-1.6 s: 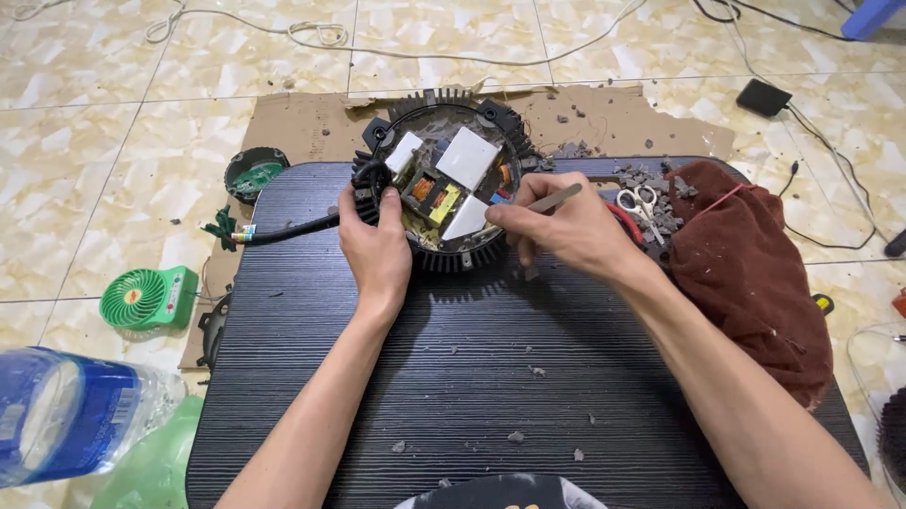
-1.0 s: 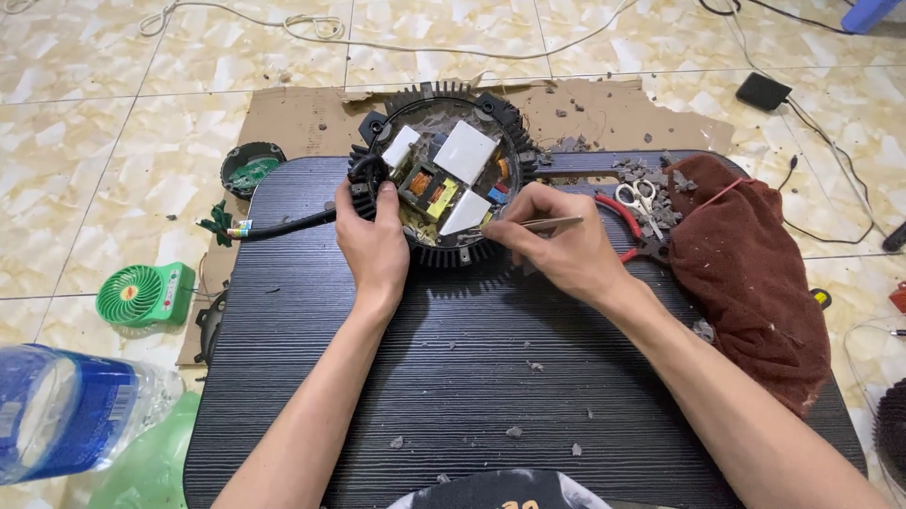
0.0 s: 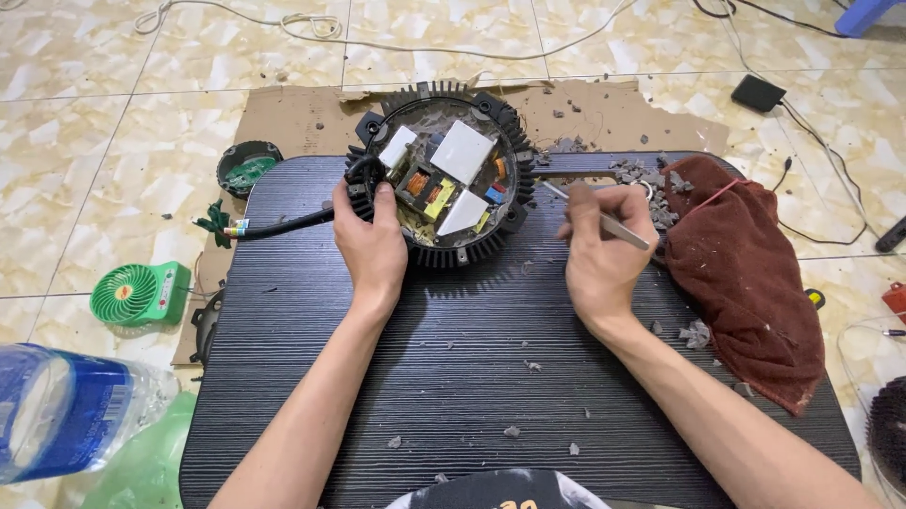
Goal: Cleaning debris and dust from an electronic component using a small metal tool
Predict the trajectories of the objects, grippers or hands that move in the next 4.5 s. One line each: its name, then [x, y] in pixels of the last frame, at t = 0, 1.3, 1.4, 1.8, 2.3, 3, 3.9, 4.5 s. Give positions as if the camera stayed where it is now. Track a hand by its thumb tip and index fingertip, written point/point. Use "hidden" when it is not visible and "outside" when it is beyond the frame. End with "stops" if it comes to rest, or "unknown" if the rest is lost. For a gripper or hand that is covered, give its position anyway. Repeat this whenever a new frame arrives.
metal tweezers: [597, 216] [518, 230] [517, 236] [518, 243] [519, 241] [488, 213] [490, 221] [494, 267]
right hand: [574, 180]/[579, 203] [478, 236]/[499, 239] [472, 240]/[494, 240] [488, 242]/[501, 245] [489, 220]/[497, 241] [447, 178]/[459, 233] [474, 228]/[462, 226] [475, 260]/[458, 256]

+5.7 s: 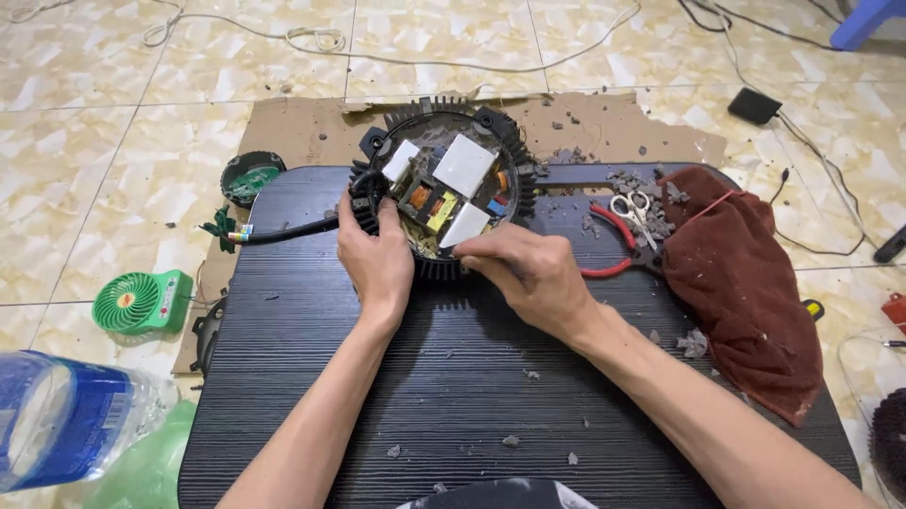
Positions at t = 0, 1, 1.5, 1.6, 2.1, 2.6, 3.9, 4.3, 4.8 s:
metal tweezers: [493, 260] [498, 254] [502, 213] [500, 225] [502, 280] [503, 204] [498, 283] [492, 264] [490, 288]
right hand: [470, 255]/[457, 253] [476, 248]/[465, 244] [479, 216]/[472, 218] [475, 224]/[466, 226] [473, 269]/[459, 269] [478, 208]/[470, 223] [473, 269]/[459, 264] [468, 253]/[453, 250] [463, 267]/[449, 263]

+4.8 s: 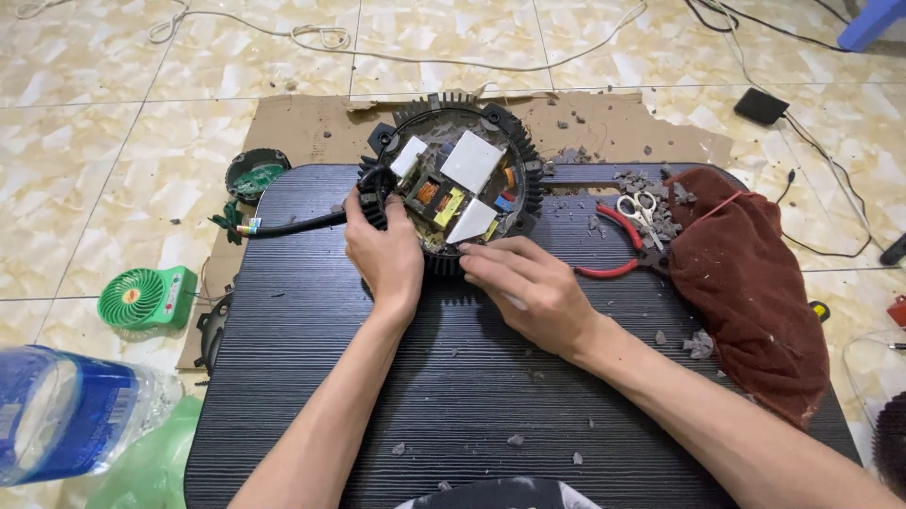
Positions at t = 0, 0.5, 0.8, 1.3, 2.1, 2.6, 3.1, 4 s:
metal tweezers: [498, 287] [506, 273] [509, 275] [510, 266] [521, 252] [517, 254] [518, 234] [525, 249]
right hand: [471, 265]/[457, 262] [480, 257]/[466, 255] [486, 262]/[477, 255] [506, 257]/[482, 265] [529, 243]/[503, 242] [511, 248]/[487, 245] [519, 221]/[494, 227] [530, 236]/[504, 239]

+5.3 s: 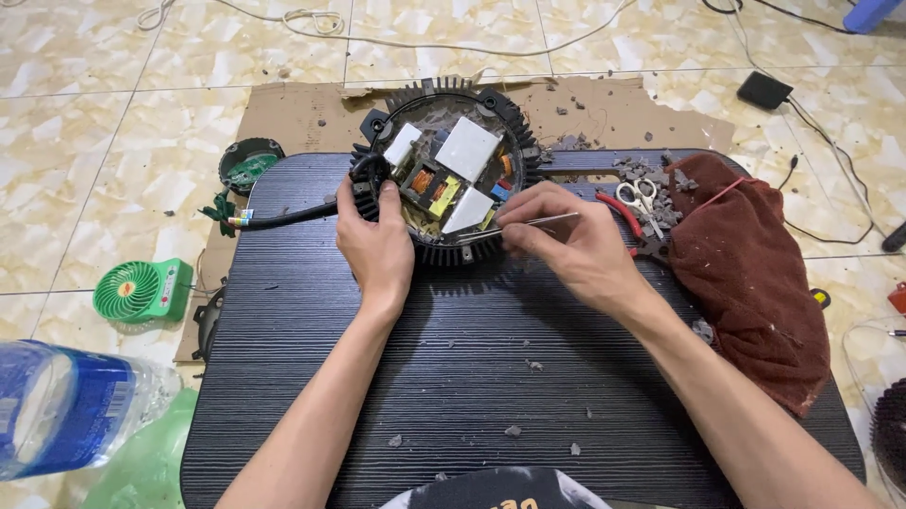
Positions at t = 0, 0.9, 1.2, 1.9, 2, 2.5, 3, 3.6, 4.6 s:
metal tweezers: [520, 226] [507, 248] [505, 265] [502, 242] [501, 244] [496, 252] [506, 235] [502, 238] [498, 230]
right hand: [501, 226]/[497, 218] [482, 247]/[464, 247] [488, 252]/[464, 260] [478, 247]/[463, 241] [472, 245]/[459, 241] [472, 249]/[455, 248] [482, 246]/[477, 234] [485, 239]/[494, 240] [486, 228]/[507, 238]

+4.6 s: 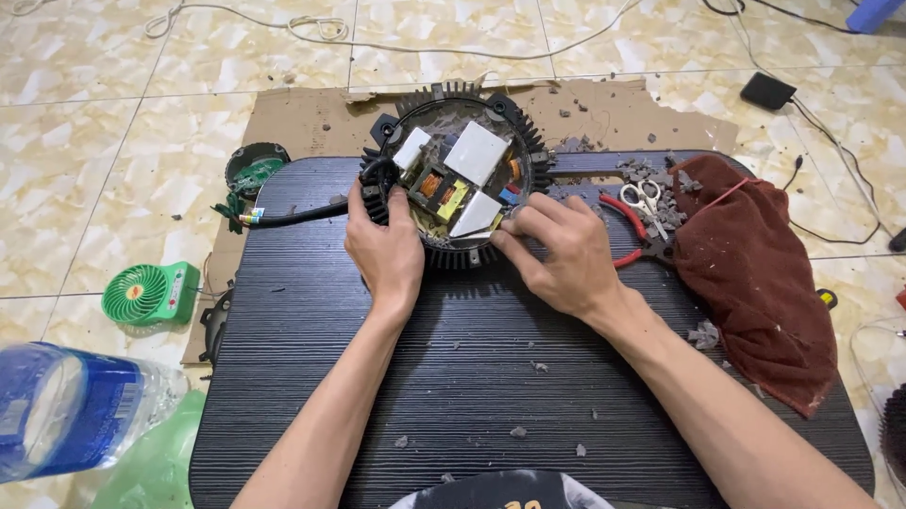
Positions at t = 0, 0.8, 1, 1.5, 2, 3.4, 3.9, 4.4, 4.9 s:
metal tweezers: [503, 232] [527, 212] [500, 207] [481, 247] [509, 235] [510, 253] [519, 221] [520, 224] [514, 242]
right hand: [491, 231]/[512, 240] [501, 218]/[498, 206] [492, 214]/[478, 211] [461, 249]/[453, 252] [484, 244]/[485, 235] [469, 254]/[466, 243] [495, 228]/[494, 213] [500, 227]/[513, 216] [488, 244]/[508, 235]

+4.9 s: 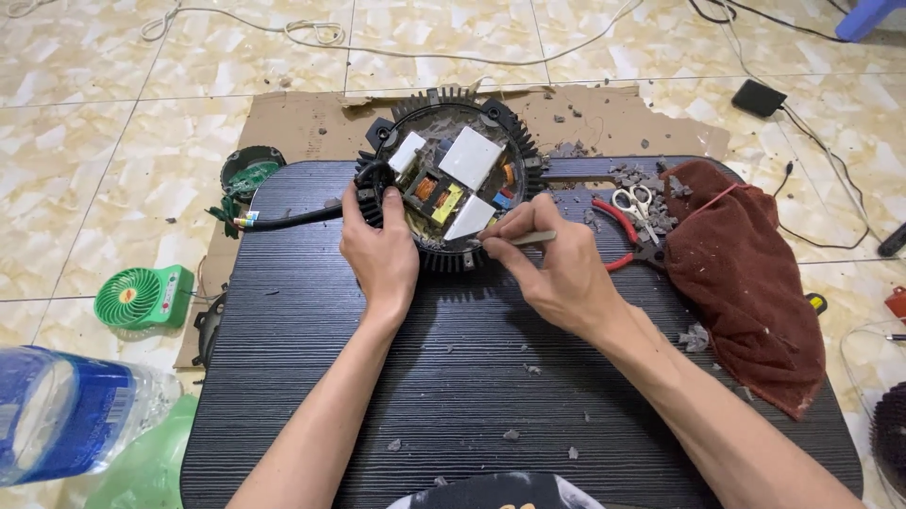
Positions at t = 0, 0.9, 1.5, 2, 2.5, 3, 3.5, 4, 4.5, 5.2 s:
right hand: [485, 244]/[504, 235] [483, 256]/[496, 252] [488, 239]/[489, 241] [493, 227]/[496, 234] [500, 228]/[511, 249] [507, 221]/[518, 234] [510, 219]/[521, 232] [499, 241]/[504, 256] [501, 224]/[513, 237] [505, 217]/[517, 227]

